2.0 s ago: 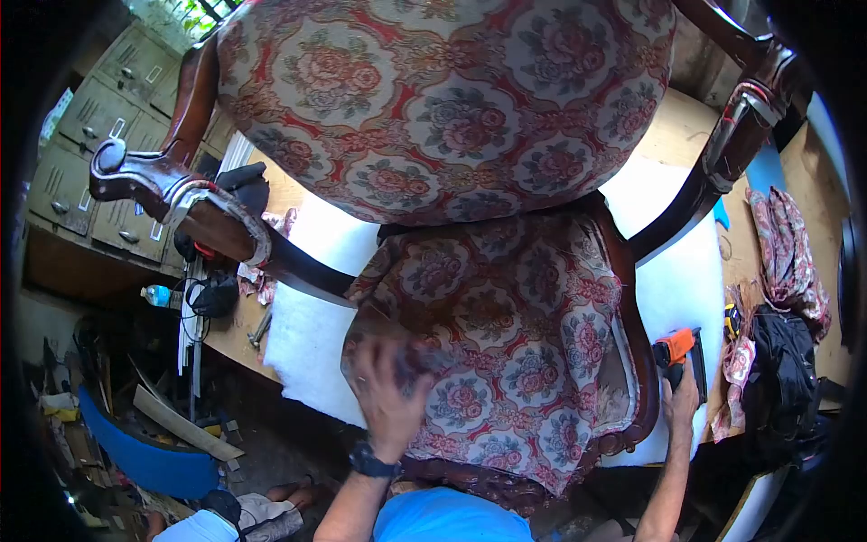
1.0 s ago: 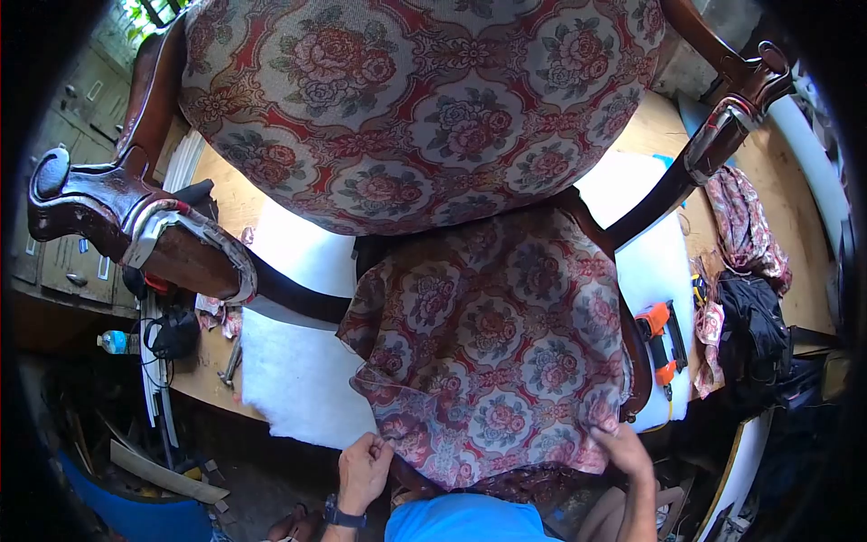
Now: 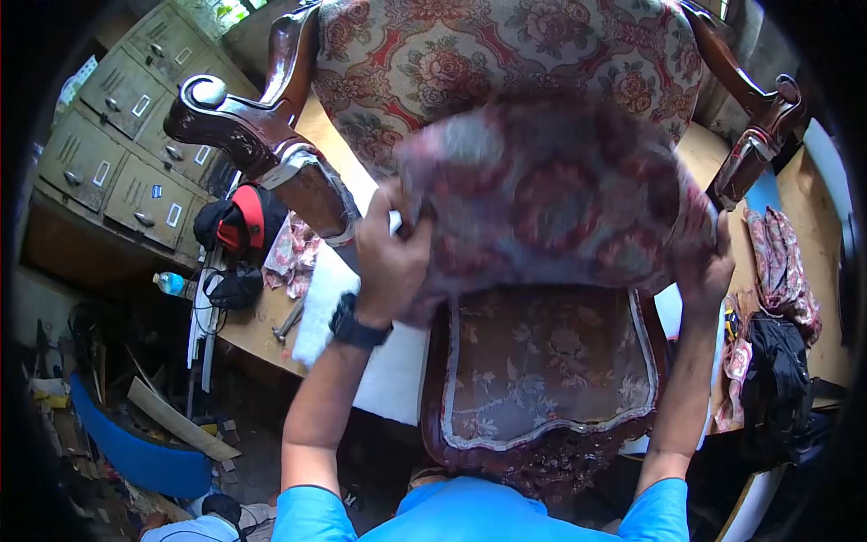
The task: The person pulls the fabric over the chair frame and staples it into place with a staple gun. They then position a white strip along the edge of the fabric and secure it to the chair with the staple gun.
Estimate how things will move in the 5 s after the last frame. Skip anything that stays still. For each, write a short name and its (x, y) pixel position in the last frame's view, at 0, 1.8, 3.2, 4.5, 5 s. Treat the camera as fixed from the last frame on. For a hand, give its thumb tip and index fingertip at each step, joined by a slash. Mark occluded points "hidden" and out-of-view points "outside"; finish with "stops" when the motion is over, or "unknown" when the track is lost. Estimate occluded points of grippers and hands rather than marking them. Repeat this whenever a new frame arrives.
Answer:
red floral fabric piece: (549, 203) (493, 141) (502, 110) (496, 107) (505, 106)
left hand: (422, 217)/(407, 215) (324, 19)/(324, 6) (334, 14)/(338, 13) (298, 18)/(296, 15) (306, 22)/(296, 11)
right hand: (726, 216)/(699, 193) (669, 69)/(684, 45) (686, 76)/(717, 72) (697, 83)/(716, 85) (691, 65)/(706, 62)

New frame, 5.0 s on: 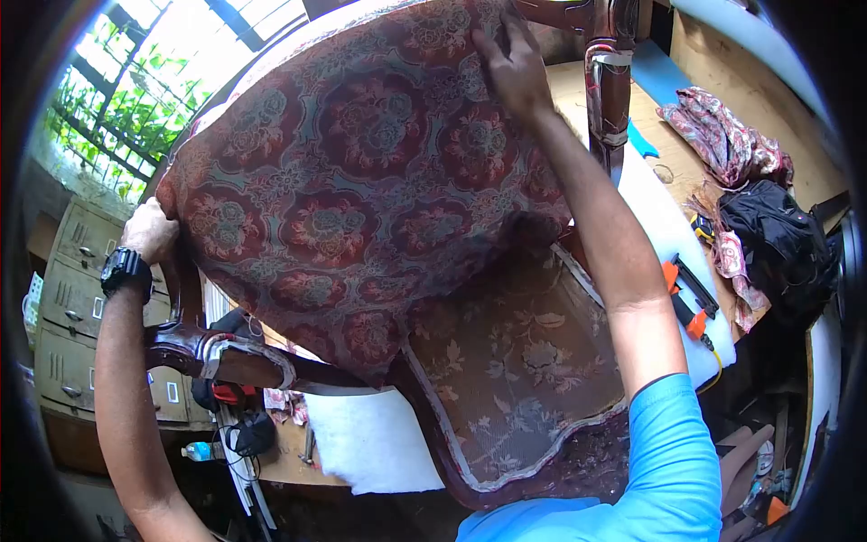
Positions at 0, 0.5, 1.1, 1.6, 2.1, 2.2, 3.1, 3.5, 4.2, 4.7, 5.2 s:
red floral fabric piece: (366, 183) (363, 189) (371, 185) (361, 221) (365, 236) (366, 238) (373, 230) (370, 230) (370, 231) (370, 232) (376, 229)
left hand: (168, 222)/(158, 211) (169, 226)/(164, 230) (170, 223)/(170, 225) (130, 242)/(131, 218) (346, 382)/(349, 378) (340, 376)/(347, 374) (404, 323)/(402, 309) (397, 324)/(402, 306) (407, 330)/(410, 310) stops
right hand: (486, 33)/(506, 14) (477, 26)/(504, 11) (516, 40)/(508, 15) (533, 213)/(530, 189) (447, 339)/(431, 321) (429, 329)/(413, 311) (452, 306)/(440, 295) (445, 309)/(437, 292) (441, 322)/(423, 299) (441, 323)/(426, 300) (447, 334)/(438, 313)

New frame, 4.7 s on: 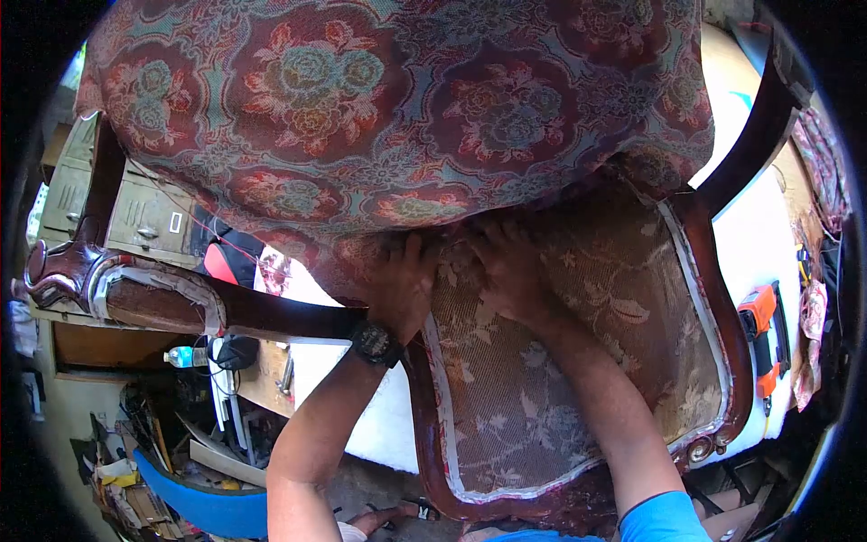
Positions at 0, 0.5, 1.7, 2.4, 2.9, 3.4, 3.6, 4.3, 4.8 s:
red floral fabric piece: (400, 115) (409, 113) (416, 95) (408, 100) (408, 96) (406, 106) (415, 94) (423, 97) (435, 92)
orange and black staple gun: (764, 337) (764, 337) (595, 346) (451, 266) (452, 268) (454, 269) (452, 276) (545, 294) (503, 266)
left hand: (428, 269)/(433, 236) (434, 275)/(433, 246) (432, 281)/(420, 250) (441, 298)/(420, 259) (434, 296)/(418, 255) (430, 304)/(420, 269) (429, 303)/(418, 269) (483, 272)/(472, 237) (467, 261)/(459, 240)
right hand: (480, 269)/(466, 230) (484, 288)/(479, 254) (595, 404)/(598, 367) (458, 297)/(456, 287) (452, 295)/(460, 294) (458, 292)/(467, 297) (463, 300)/(469, 299) (542, 323)/(543, 311) (499, 289)/(500, 278)

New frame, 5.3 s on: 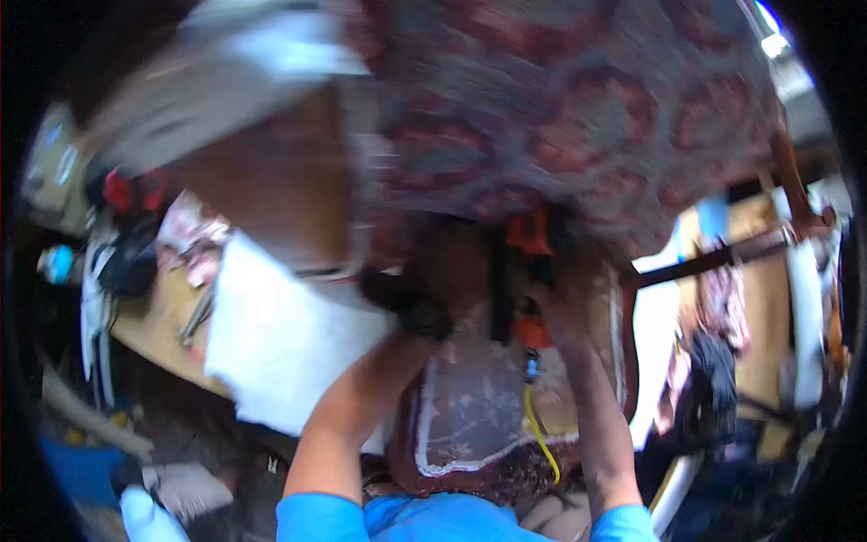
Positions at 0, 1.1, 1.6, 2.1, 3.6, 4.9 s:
red floral fabric piece: (549, 115) (557, 90) (557, 90) (557, 90) (557, 90) (530, 120)
orange and black staple gun: (526, 271) (630, 367) (642, 371) hidden (636, 387) (636, 387)
left hand: (493, 263)/(487, 251) (374, 503)/(364, 494) (322, 512)/(316, 505) (99, 387)/(100, 385) unknown
right hand: (528, 284)/(527, 280) (636, 398)/(652, 385) (640, 399)/(648, 388) (338, 488)/(343, 480) outside (578, 379)/(568, 381)

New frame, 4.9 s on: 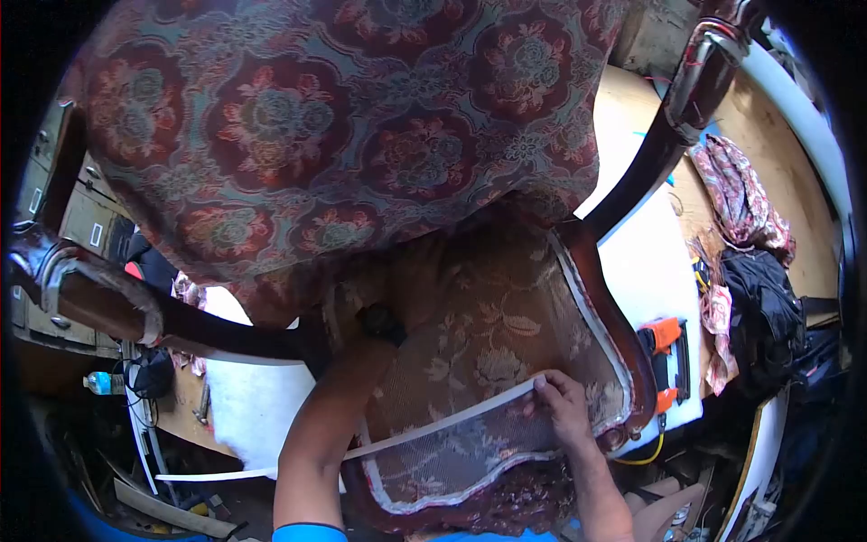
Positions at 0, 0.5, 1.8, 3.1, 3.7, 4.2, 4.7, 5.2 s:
red floral fabric piece: (345, 135) (364, 138) (383, 140) (386, 146) (387, 149) stops
long white strip: (373, 447) (389, 406) (342, 320) (346, 321) (348, 311) (341, 320) stops
left hand: (454, 266)/(449, 230) (466, 257)/(469, 242) (491, 224)/(502, 210) (473, 234)/(491, 209) (479, 229)/(491, 209) (464, 252)/(473, 222) (464, 254)/(480, 222) (464, 247)/(464, 221)
right hand: (539, 380)/(529, 386) (524, 323)/(515, 330) (533, 247)/(520, 199) (533, 234)/(518, 203) (532, 238)/(518, 209) (524, 236)/(514, 209) stops

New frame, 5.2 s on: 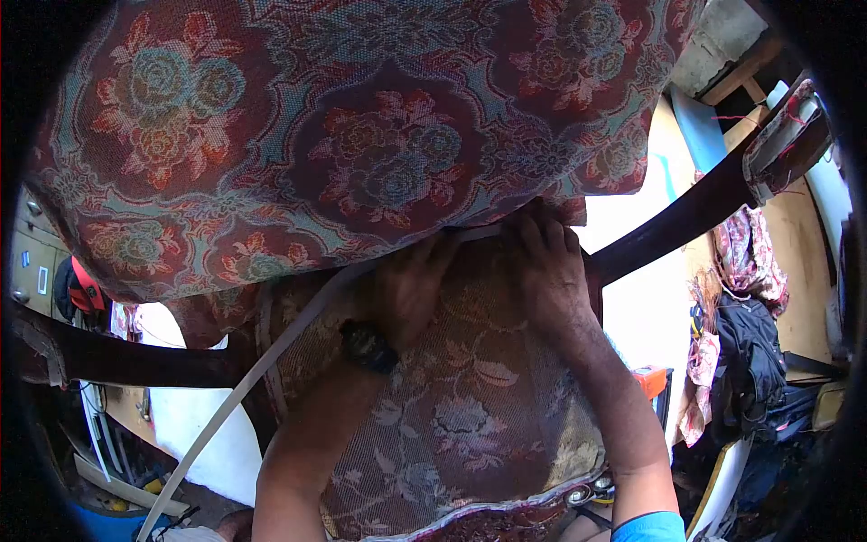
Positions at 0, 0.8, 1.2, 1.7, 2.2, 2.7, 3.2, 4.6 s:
red floral fabric piece: (359, 135) (356, 135) (358, 135) (359, 136) (359, 137) (360, 137) (358, 138) (334, 117)
orange and black staple gun: (654, 389) (654, 389) (654, 389) (654, 389) (654, 389) (654, 389) (654, 389) (648, 407)
long white strip: (279, 350) (269, 346) (269, 347) (275, 345) (274, 345) (270, 344) (269, 345) (251, 378)
left hand: (440, 268)/(443, 235) (429, 264)/(455, 229) (431, 271)/(447, 235) (466, 313)/(469, 270) (494, 300)/(477, 248) (494, 290)/(466, 233) (492, 286)/(467, 232) (493, 284)/(478, 223)
right hand: (517, 266)/(510, 231) (511, 265)/(509, 228) (511, 264)/(509, 229) (513, 273)/(511, 228) (504, 285)/(507, 230) (508, 279)/(509, 229) (507, 278)/(511, 228) (625, 444)/(645, 429)

